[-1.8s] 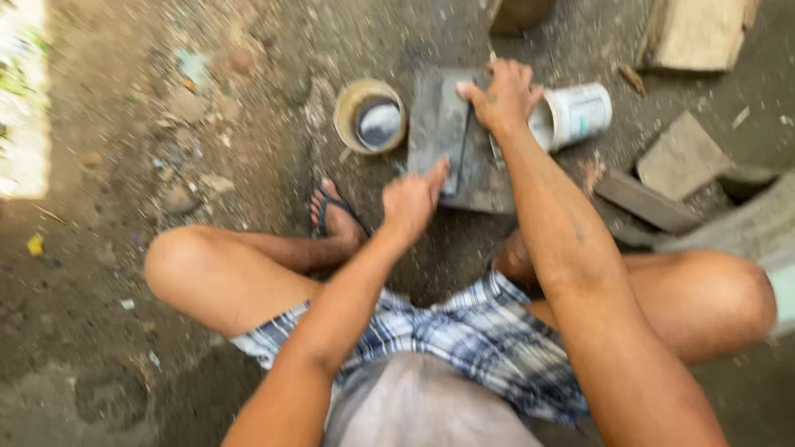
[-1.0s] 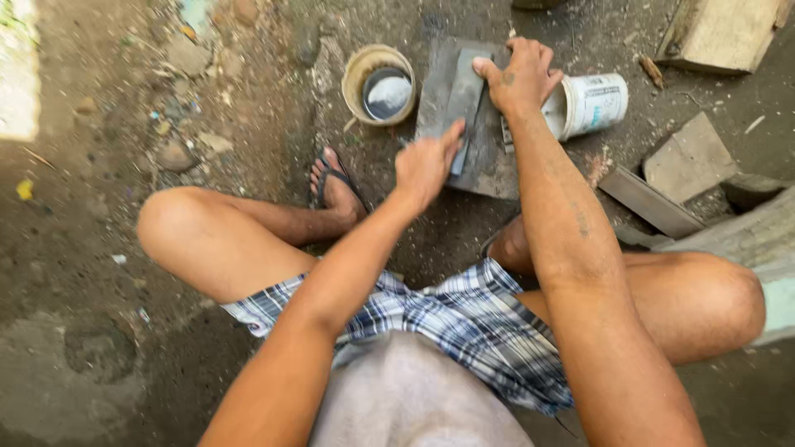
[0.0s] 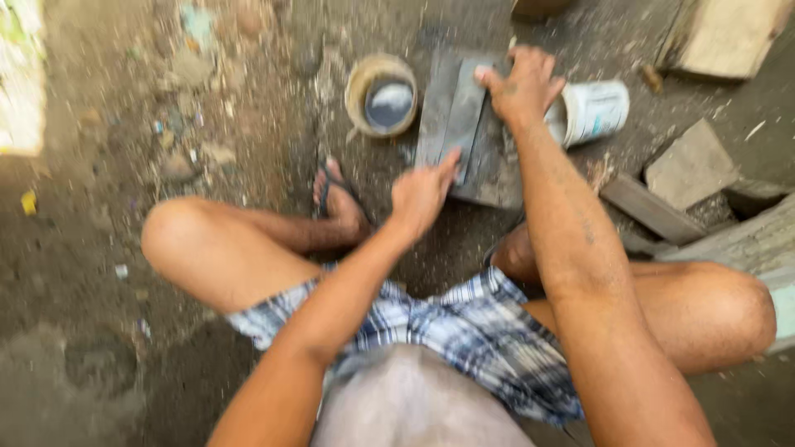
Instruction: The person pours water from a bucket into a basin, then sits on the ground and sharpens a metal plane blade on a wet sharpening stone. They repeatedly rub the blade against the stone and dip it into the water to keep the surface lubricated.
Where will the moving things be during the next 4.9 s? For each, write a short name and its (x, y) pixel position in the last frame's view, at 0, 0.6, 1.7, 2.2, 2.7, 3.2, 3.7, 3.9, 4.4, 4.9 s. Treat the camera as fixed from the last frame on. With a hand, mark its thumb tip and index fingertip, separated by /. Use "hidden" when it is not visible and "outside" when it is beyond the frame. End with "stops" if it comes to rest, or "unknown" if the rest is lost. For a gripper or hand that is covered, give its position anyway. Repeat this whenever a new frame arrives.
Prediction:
small metal plane blade: (450, 165) (452, 152) (446, 163) (378, 91) (407, 112) (446, 141) (446, 155) (441, 142) (448, 186) (453, 215)
left hand: (456, 165)/(462, 144) (457, 158)/(462, 137) (454, 159)/(458, 140) (404, 102)/(393, 94) (387, 123)/(390, 114) (439, 141)/(438, 133) (458, 152)/(458, 138) (455, 155)/(452, 133) (443, 188)/(449, 147) (443, 210)/(465, 161)
right hand: (475, 76)/(511, 52) (475, 78)/(510, 54) (477, 78)/(511, 56) (482, 83)/(516, 60) (485, 91)/(519, 67) (478, 76)/(513, 54) (606, 58)/(627, 34) (550, 156)/(568, 107) (526, 188)/(545, 145) (525, 195)/(542, 145)

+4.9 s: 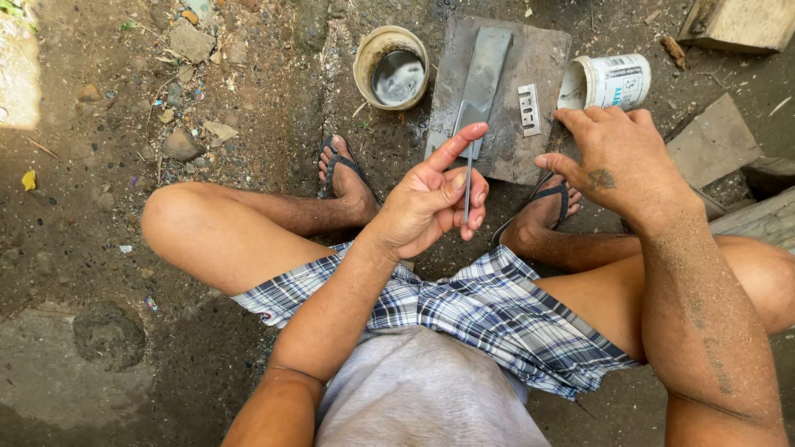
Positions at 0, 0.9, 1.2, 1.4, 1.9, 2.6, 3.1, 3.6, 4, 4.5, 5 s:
small metal plane blade: (468, 184) (468, 189) (462, 190) (461, 162) (460, 126) (462, 129) (466, 116) (461, 152) (462, 108) (461, 151) (478, 106)
left hand: (460, 176)/(481, 128) (455, 174)/(486, 143) (449, 166)/(479, 137) (466, 164)/(469, 121) (459, 140)/(457, 115) (461, 149)/(464, 123) (465, 141)/(469, 114) (465, 139)/(473, 113) (462, 133)/(472, 111) (465, 142)/(470, 116) (471, 131)/(468, 123)
right hand: (541, 165)/(560, 112) (540, 166)/(563, 114) (540, 166)/(563, 116) (553, 146)/(576, 100) (499, 60)/(543, 22) (487, 65)/(535, 30) (491, 61)/(536, 27) (491, 61)/(539, 18) (490, 62)/(533, 27) stops

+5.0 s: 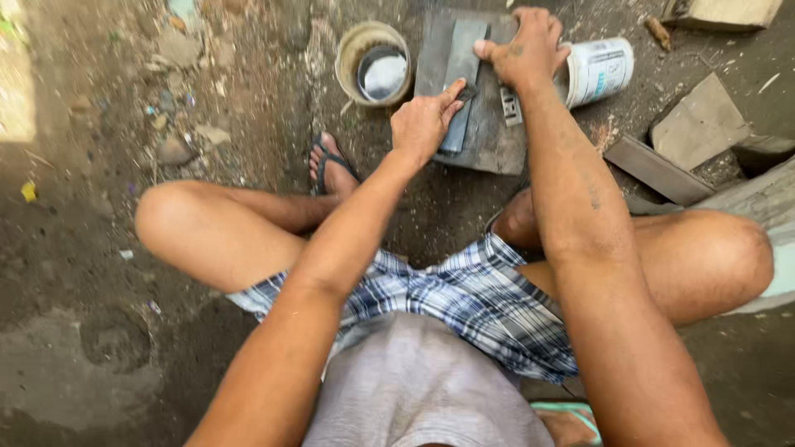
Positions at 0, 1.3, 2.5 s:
small metal plane blade: (461, 94) (448, 116) (439, 143)
left hand: (455, 120)/(452, 112) (454, 127)/(457, 111) (450, 124)/(442, 125)

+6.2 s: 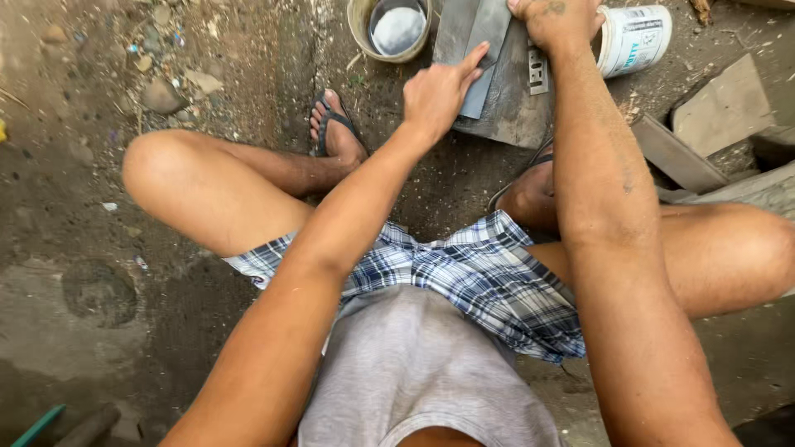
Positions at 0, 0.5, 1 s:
small metal plane blade: (477, 62) (467, 87) (463, 104)
left hand: (480, 78)/(485, 49) (468, 93)/(480, 65) (468, 102)/(477, 73)

